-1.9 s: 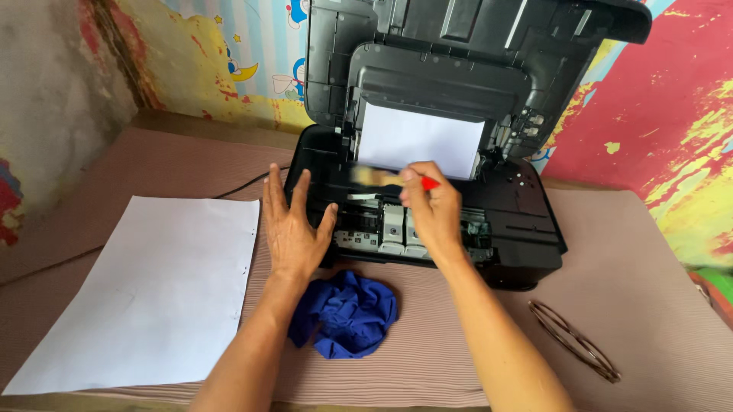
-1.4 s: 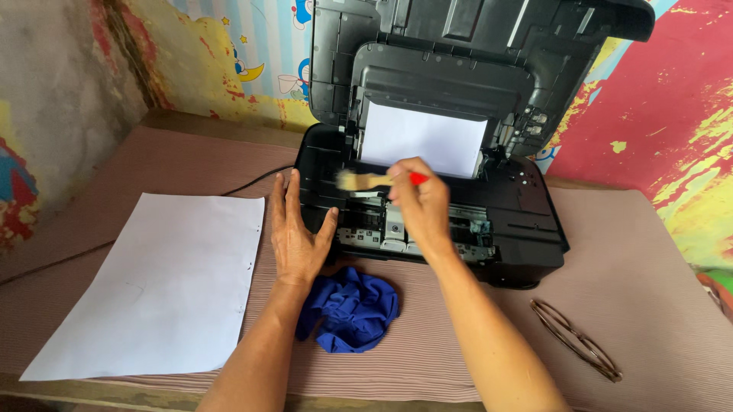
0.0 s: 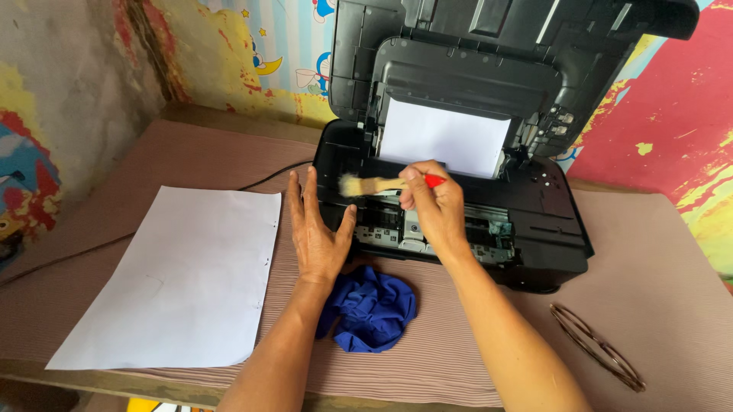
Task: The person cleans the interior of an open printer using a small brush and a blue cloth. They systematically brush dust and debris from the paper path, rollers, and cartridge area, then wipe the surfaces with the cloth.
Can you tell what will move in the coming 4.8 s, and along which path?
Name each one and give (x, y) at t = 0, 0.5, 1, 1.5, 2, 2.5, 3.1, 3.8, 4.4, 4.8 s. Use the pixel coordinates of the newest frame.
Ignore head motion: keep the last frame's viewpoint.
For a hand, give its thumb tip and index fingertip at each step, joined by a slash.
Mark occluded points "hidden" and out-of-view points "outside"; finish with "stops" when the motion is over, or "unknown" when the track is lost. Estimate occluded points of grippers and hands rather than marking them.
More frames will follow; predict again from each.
small wooden brush with red tip: (391, 183) (389, 157) (492, 174) (546, 181) (595, 172) (562, 172) (575, 150) (574, 159) (574, 157) (587, 163)
left hand: (353, 208)/(310, 167) (353, 208)/(311, 167) (365, 205)/(349, 177) (443, 228)/(431, 193) (488, 222)/(472, 186) (485, 225)/(471, 187) (483, 223)/(470, 186) stops
right hand: (414, 169)/(405, 176) (399, 152)/(392, 156) (503, 158)/(497, 169) (570, 168)/(561, 174) (608, 158)/(599, 167) (588, 158)/(580, 164) (589, 141)/(581, 149) (593, 146)/(587, 150) (591, 147)/(585, 152) (605, 150)/(597, 160)

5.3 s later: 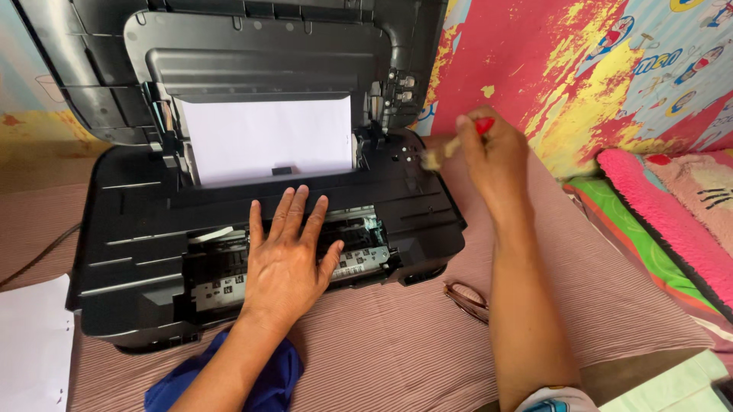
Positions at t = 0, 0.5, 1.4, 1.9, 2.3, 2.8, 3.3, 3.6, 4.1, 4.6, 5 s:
small wooden brush with red tip: (456, 143) (462, 184) (451, 166) (432, 188) (422, 208) (475, 189) (460, 161) (418, 146) (424, 138) (411, 145) (431, 126)
right hand: (464, 117)/(464, 133) (454, 143)/(464, 160) (445, 133)/(449, 151) (439, 158)/(443, 174) (429, 176)/(430, 193) (466, 153)/(472, 168) (464, 131)/(467, 144) (425, 137)/(426, 141) (422, 142)/(423, 138) (415, 139)/(415, 135) (433, 127)/(435, 123)

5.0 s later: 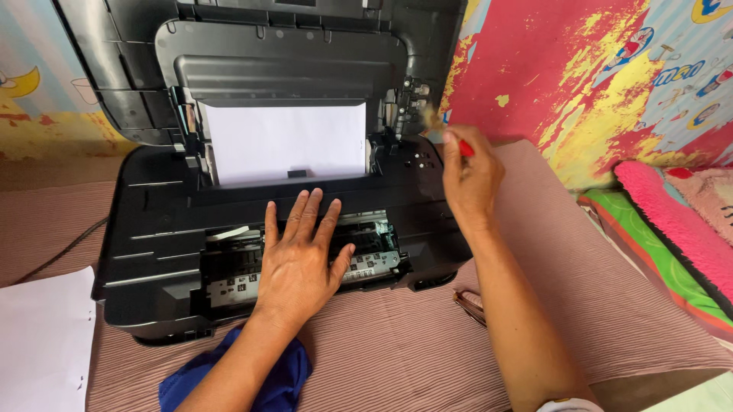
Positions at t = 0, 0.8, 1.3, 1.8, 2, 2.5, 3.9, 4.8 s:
small wooden brush with red tip: (446, 132) (410, 125) (405, 140) (412, 142) (417, 144) (413, 157) (214, 168) (143, 157)
left hand: (352, 244)/(333, 201) (353, 244)/(333, 201) (353, 244)/(335, 199) (351, 245)/(333, 200) (352, 244)/(332, 201) (351, 245)/(332, 199) (166, 210)/(119, 180) (163, 198)/(95, 178)
right hand: (448, 133)/(449, 129) (410, 135)/(410, 126) (410, 136)/(409, 138) (423, 134)/(422, 138) (423, 131)/(419, 138) (421, 130)/(421, 140) (215, 157)/(214, 164) (140, 154)/(146, 152)

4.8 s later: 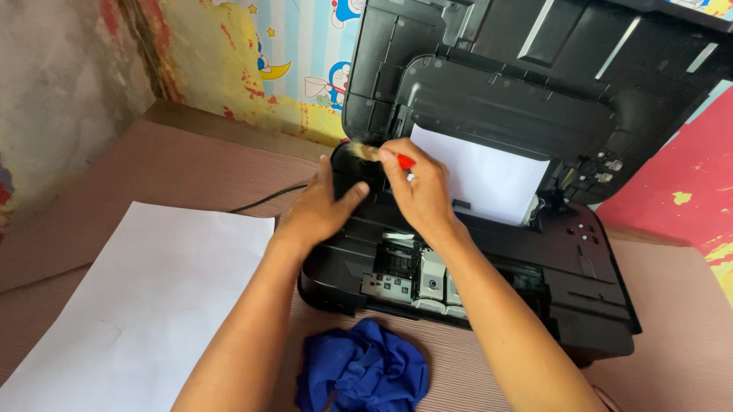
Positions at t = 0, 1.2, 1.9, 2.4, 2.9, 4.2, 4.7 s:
small wooden brush with red tip: (383, 156) (423, 210) (393, 182) (430, 182) (393, 213) (418, 214) (482, 205)
left hand: (366, 188)/(320, 158) (339, 165)/(335, 158) (332, 177)/(326, 158) (342, 179)/(325, 159) (346, 183)/(325, 158) (348, 187)/(323, 160) (385, 203)/(373, 175)
right hand: (384, 153)/(384, 153) (447, 189)/(434, 200) (410, 159)/(399, 171) (454, 172)/(441, 177) (416, 195)/(400, 205) (437, 198)/(427, 207) (501, 176)/(487, 184)

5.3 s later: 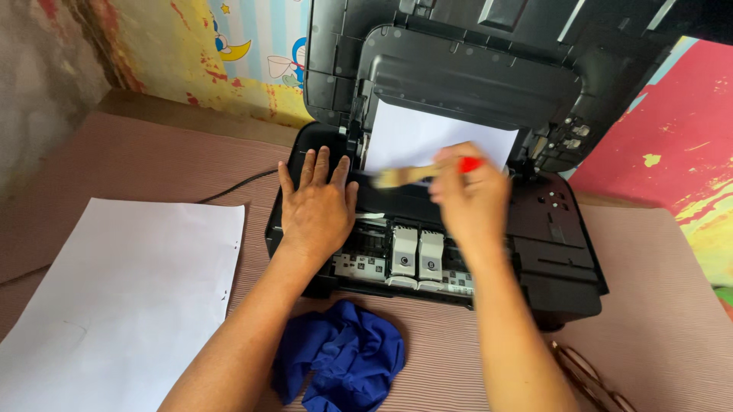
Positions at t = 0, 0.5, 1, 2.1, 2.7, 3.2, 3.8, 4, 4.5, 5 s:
small wooden brush with red tip: (427, 172) (406, 174) (422, 167) (557, 210) (596, 202) (557, 195) (578, 178) (582, 189) (569, 166) (575, 173)
left hand: (353, 185)/(342, 156) (353, 184)/(341, 156) (353, 184)/(342, 155) (423, 236)/(416, 193) (463, 251)/(453, 207) (484, 259)/(479, 213) stops
right hand: (449, 156)/(436, 161) (423, 160)/(417, 170) (437, 156)/(426, 163) (579, 184)/(567, 195) (624, 172)/(606, 178) (580, 181)/(567, 186) (597, 169)/(588, 169) (600, 172)/(587, 182) (584, 164)/(578, 162) (585, 167)/(578, 173)

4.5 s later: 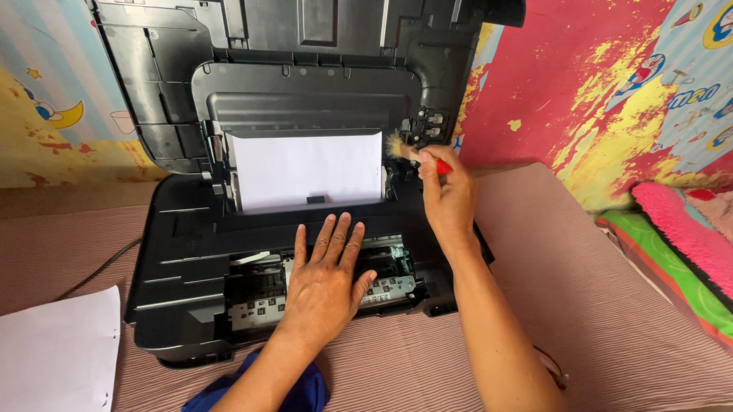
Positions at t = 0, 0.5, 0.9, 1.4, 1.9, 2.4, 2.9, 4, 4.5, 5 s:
small wooden brush with red tip: (419, 157) (431, 161) (457, 165) (462, 162) (467, 143) (465, 151) (465, 159) (440, 172) (457, 164) (483, 184)
right hand: (429, 152)/(426, 151) (435, 153)/(434, 159) (471, 150)/(466, 155) (464, 150)/(464, 154) (480, 139)/(476, 141) (475, 139)/(472, 146) (470, 144)/(466, 149) (445, 153)/(438, 162) (471, 149)/(465, 156) (491, 155)/(496, 171)

